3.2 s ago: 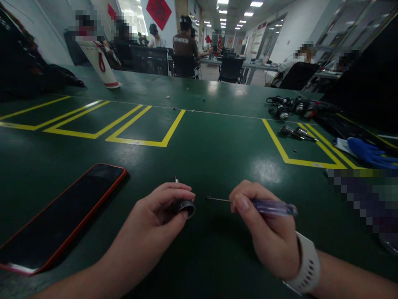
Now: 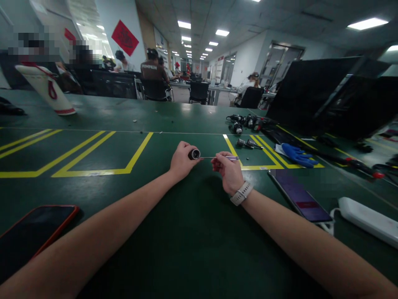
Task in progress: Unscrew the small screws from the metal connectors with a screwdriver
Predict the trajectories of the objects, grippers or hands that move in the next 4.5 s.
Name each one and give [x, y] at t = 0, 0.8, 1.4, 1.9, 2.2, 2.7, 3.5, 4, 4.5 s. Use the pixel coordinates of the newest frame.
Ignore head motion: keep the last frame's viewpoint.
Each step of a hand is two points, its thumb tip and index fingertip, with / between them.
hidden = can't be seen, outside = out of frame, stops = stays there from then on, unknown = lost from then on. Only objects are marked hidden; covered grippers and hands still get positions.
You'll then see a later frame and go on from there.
purple-handled screwdriver: [223, 158] [209, 160] stops
left hand: [202, 158]/[199, 153] [199, 159]/[194, 158] [197, 159]/[193, 159] [198, 160]/[194, 158] [197, 160]/[194, 159] [198, 160]/[194, 159] [196, 161]/[194, 162] [195, 159]/[192, 159] [195, 158]/[192, 158]
right hand: [216, 153]/[218, 156] [203, 156]/[201, 160] [205, 155]/[203, 159] [206, 155]/[204, 159] [207, 154]/[205, 158] [207, 154]/[206, 158] [206, 156]/[204, 160] stops

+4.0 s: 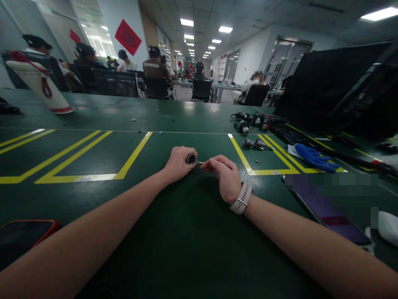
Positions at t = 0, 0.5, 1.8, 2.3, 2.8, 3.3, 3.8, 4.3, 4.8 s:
right hand: [209, 160]/[207, 166] [209, 160]/[206, 165] [210, 159]/[209, 163] [209, 160]/[206, 165] [208, 162]/[204, 169] [211, 158]/[208, 165] [213, 158]/[211, 162] [212, 158]/[211, 163] [214, 157]/[214, 161]

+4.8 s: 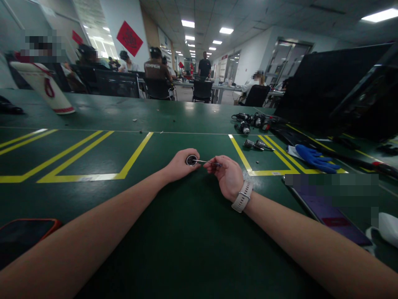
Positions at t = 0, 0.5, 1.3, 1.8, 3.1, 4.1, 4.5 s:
purple-handled screwdriver: [212, 164] [211, 163] [215, 160] [217, 156] [244, 150] [252, 137] [255, 136]
round metal connector: [192, 160] [191, 160] [186, 153] [196, 161] [237, 150] [241, 152] [241, 152]
left hand: [200, 165]/[197, 163] [199, 166]/[197, 163] [201, 157]/[194, 156] [209, 169]/[202, 161] [213, 174]/[209, 150] [211, 170]/[208, 153] [211, 171]/[207, 154]
right hand: [215, 157]/[214, 161] [212, 158]/[210, 164] [220, 155]/[218, 159] [217, 153]/[215, 156] [242, 152]/[240, 149] [245, 145]/[246, 141] [250, 141]/[247, 137]

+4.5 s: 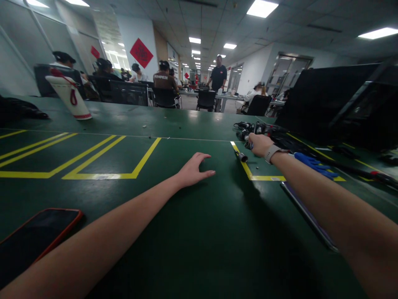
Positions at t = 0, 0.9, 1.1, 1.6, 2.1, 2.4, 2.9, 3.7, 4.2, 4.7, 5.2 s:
purple-handled screwdriver: [255, 144] [199, 207] [200, 208] [225, 174] [248, 171] [220, 197] [205, 225] [223, 208] [218, 209] [225, 206] [207, 236]
round metal connector: [249, 144] [178, 216] [178, 215] [182, 213] [184, 217] [185, 220] [179, 220] [175, 215] stops
left hand: [214, 173]/[211, 158] [180, 220]/[186, 189] [181, 218]/[187, 190] [181, 221]/[190, 194] [181, 225]/[194, 202] [179, 231]/[198, 214] [175, 235]/[195, 213] [179, 220]/[183, 197] [179, 219]/[181, 197] [177, 212]/[178, 193] [178, 214]/[178, 195]
right hand: [250, 148]/[248, 144] [194, 215]/[190, 219] [195, 214]/[191, 218] [222, 179]/[217, 174] [245, 172]/[247, 171] [218, 204]/[215, 198] [194, 232]/[190, 222] [215, 198]/[212, 215] [208, 202]/[209, 220] [216, 198]/[209, 212] [194, 238]/[185, 237]

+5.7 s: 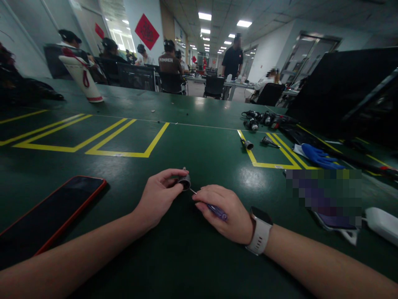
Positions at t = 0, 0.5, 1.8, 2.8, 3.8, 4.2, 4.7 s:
purple-handled screwdriver: [210, 207] [210, 207] [230, 204] [226, 198] [209, 213] [210, 214] [212, 211]
right hand: [198, 208]/[191, 204] [199, 208]/[191, 205] [213, 200]/[210, 210] [215, 195]/[207, 203] [199, 210]/[194, 206] stops

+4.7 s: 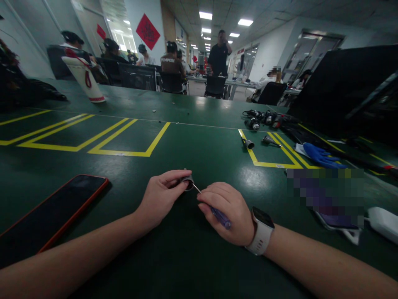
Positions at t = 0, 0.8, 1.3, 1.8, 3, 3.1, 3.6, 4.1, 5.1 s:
purple-handled screwdriver: [213, 209] [211, 212] [211, 212] [216, 193] [208, 211] [207, 210] [209, 211] [209, 214] [209, 214]
right hand: [201, 209]/[195, 205] [198, 210]/[195, 205] [199, 209]/[194, 205] [205, 193]/[197, 195] [197, 207]/[192, 204] [197, 207]/[192, 203] [198, 208]/[193, 203] stops

